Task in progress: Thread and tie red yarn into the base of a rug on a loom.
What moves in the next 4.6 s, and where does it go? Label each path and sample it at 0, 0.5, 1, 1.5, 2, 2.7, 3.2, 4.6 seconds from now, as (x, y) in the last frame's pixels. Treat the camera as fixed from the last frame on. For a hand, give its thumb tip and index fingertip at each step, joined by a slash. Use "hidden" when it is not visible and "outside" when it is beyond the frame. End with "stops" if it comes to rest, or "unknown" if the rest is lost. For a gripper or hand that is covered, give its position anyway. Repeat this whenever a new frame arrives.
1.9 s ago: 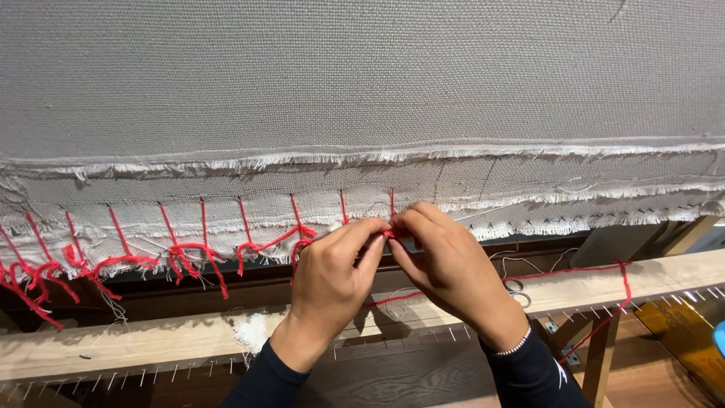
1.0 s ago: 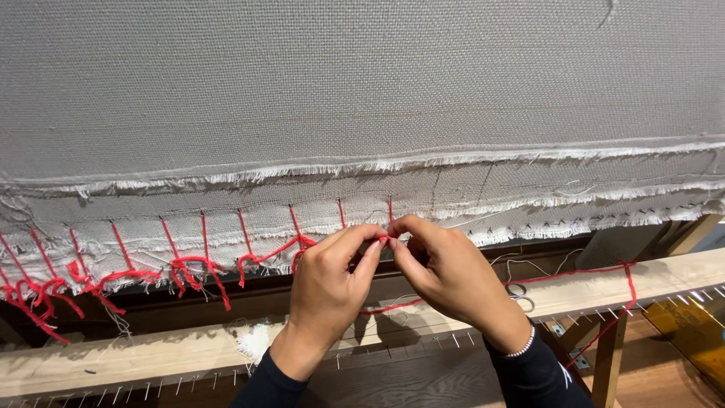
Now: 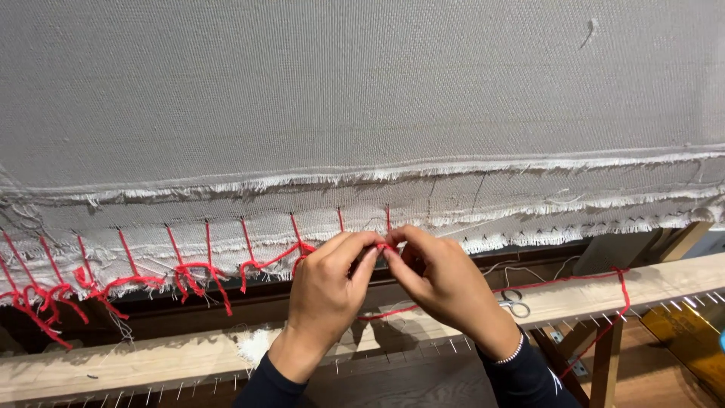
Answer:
left hand: (377, 250)/(376, 237) (380, 249)/(377, 238) (381, 252)/(375, 242) (376, 245)/(373, 236) (371, 242)/(372, 234) (371, 260)/(369, 249) (364, 249)/(363, 242) (366, 240)/(365, 235)
right hand: (386, 261)/(390, 251) (397, 255)/(388, 246) (402, 253)/(398, 246) (395, 292)/(405, 291) (398, 298)/(410, 298) (379, 278)/(396, 258) (388, 281)/(385, 270) (396, 287)/(405, 295)

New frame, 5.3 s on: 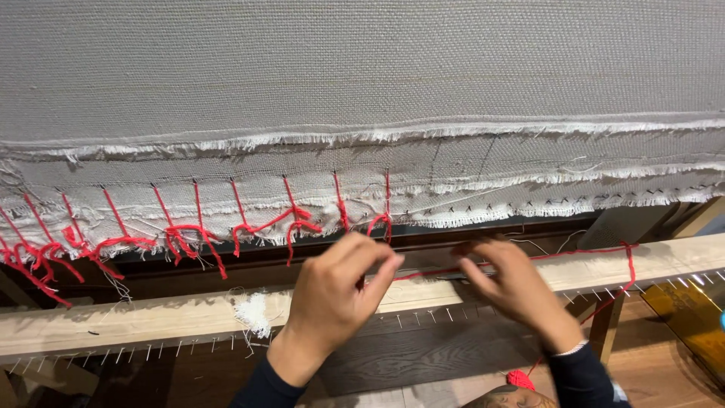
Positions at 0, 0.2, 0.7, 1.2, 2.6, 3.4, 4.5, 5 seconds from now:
small steel scissors: (462, 274) (462, 274) (506, 296) (559, 240) (640, 210) (657, 251) (579, 204) (586, 216)
long strand of red yarn: (542, 256) (542, 256) (515, 284) (706, 322) (723, 275) (580, 315) (598, 312) (591, 308)
left hand: (396, 262)/(388, 257) (390, 285)/(388, 271) (385, 292)/(387, 288) (435, 261)/(432, 241) (446, 239)/(443, 233) (420, 207)/(427, 198) (443, 222)/(436, 212) (445, 232)/(439, 222)
right hand: (463, 266)/(463, 252) (512, 272)/(508, 253) (508, 280)/(502, 267) (559, 274)/(527, 251) (487, 228)/(505, 187) (510, 226)/(501, 201) (475, 185)/(480, 167) (483, 201)/(480, 175)

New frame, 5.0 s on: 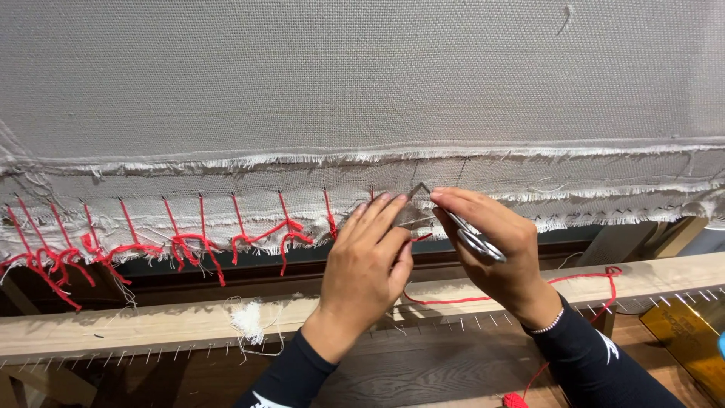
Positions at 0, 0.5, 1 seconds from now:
left hand: (410, 246)/(405, 236) (386, 264)/(378, 260) (406, 258)/(399, 251)

